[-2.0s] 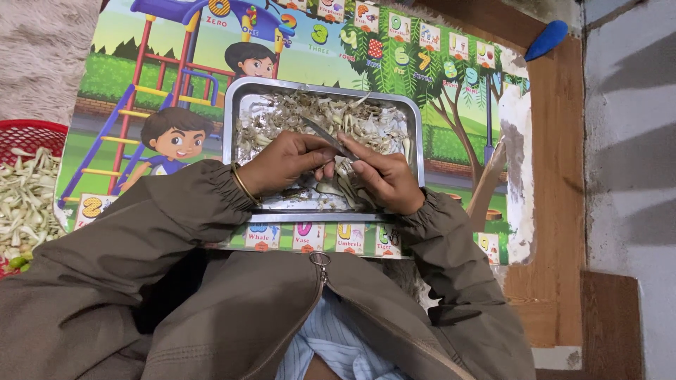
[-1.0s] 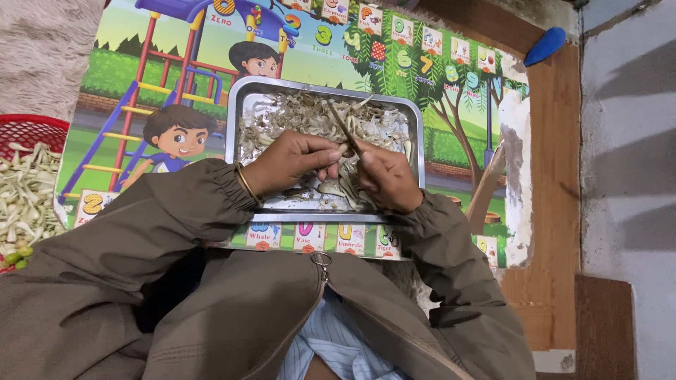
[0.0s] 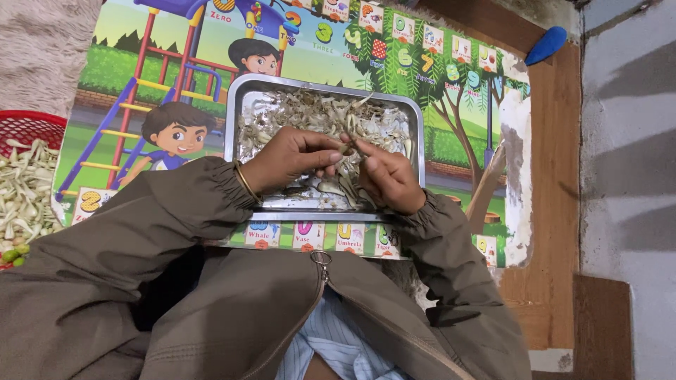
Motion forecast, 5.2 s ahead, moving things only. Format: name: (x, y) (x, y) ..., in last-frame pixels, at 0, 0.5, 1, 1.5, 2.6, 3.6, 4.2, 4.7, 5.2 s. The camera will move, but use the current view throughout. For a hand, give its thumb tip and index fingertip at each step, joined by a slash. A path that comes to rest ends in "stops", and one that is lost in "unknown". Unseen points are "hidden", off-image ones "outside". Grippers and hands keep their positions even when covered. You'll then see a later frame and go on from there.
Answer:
small kitchen knife: (354, 142) (354, 146) (347, 149) (342, 152) (343, 158) (363, 134) (350, 141) stops
left hand: (338, 158)/(348, 151) (340, 162)/(347, 156) (341, 163)/(347, 154) (336, 163)/(340, 152) (338, 161)/(333, 151) (339, 151)/(343, 147) (338, 147)/(349, 150) stops
right hand: (368, 160)/(346, 139) (370, 160)/(347, 144) (365, 164)/(349, 145) (361, 169)/(347, 147) (355, 172)/(343, 142) (371, 155)/(357, 130) (371, 161)/(354, 137) stops

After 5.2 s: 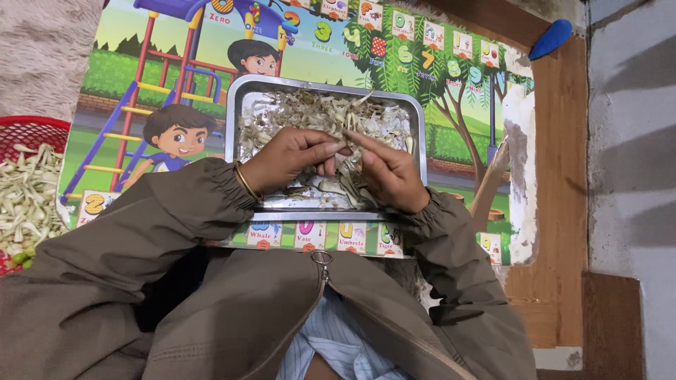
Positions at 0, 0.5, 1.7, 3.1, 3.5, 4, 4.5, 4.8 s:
small pale shallot bulb: (342, 145) (336, 154) (328, 149) hidden (336, 148) (340, 152) (338, 152) (336, 147)
left hand: (335, 146)/(347, 149) (333, 154)/(343, 144) (326, 141)/(328, 128) (335, 157)/(332, 142) (332, 149)/(331, 137) (333, 155)/(336, 145) (332, 153)/(336, 141) (330, 144)/(331, 135)
right hand: (366, 156)/(349, 137) (358, 163)/(353, 119) (354, 164)/(342, 133) (355, 166)/(338, 141) (364, 161)/(350, 135) (364, 159)/(350, 133) (359, 165)/(347, 139) (359, 158)/(348, 129)

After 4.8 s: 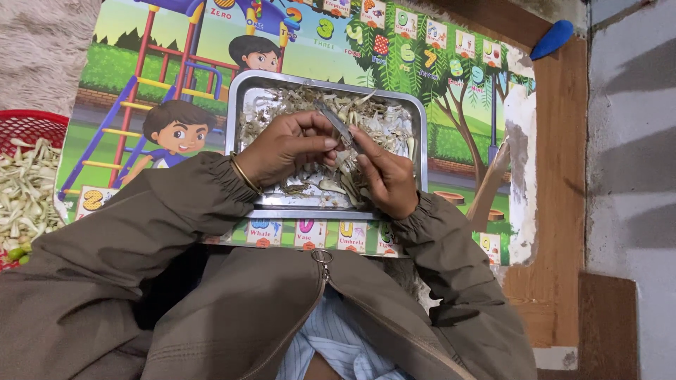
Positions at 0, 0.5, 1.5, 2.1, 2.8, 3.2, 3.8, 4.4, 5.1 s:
small kitchen knife: (348, 137) (338, 141) (341, 145) (349, 147) (351, 140) (349, 146) (354, 150) (358, 147) (335, 136)
left hand: (334, 142)/(335, 134) (336, 149)/(340, 139) (335, 151)/(339, 140) (341, 157)/(341, 142) (338, 151)/(345, 141) (337, 156)/(343, 143) (340, 158)/(340, 141) (335, 151)/(341, 139) (340, 149)/(341, 157)

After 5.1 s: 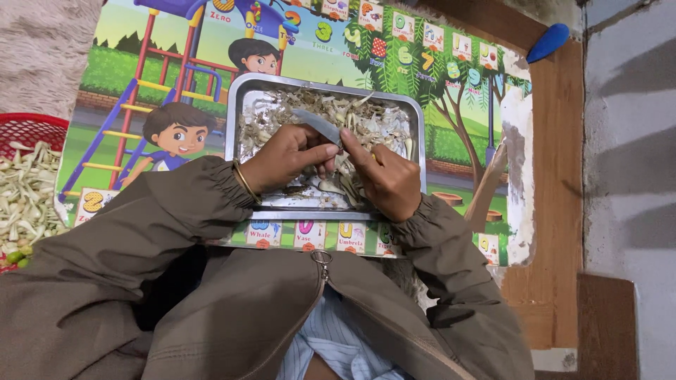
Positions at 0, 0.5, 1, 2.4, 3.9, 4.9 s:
small kitchen knife: (334, 136) (388, 133) (346, 151) (355, 151) (348, 144) (384, 138)
left hand: (339, 149)/(339, 157) (333, 137)/(341, 142) (336, 148)/(344, 136) (337, 150)/(342, 137) (336, 152)/(335, 136) (333, 148)/(335, 135)
right hand: (356, 156)/(343, 135) (401, 151)/(395, 126) (360, 161)/(357, 118) (364, 166)/(355, 134) (364, 164)/(352, 142) (393, 147)/(382, 112)

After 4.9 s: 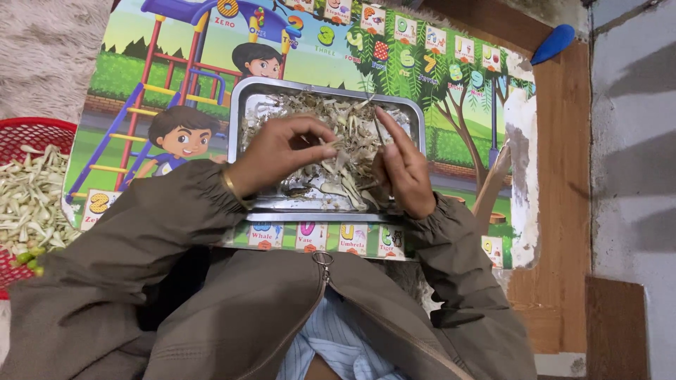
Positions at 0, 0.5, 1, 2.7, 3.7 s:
small kitchen knife: (381, 140) (250, 198) (209, 196) (249, 202) (361, 192)
small pale shallot bulb: (334, 146) (199, 182) (184, 180) hidden hidden
left hand: (330, 151)/(332, 138) (198, 189)/(194, 181) (187, 188)/(185, 199) outside (249, 171)/(263, 164)
right hand: (390, 150)/(379, 114) (290, 228)/(261, 191) (255, 231)/(217, 198) (294, 223)/(255, 204) (367, 218)/(369, 191)

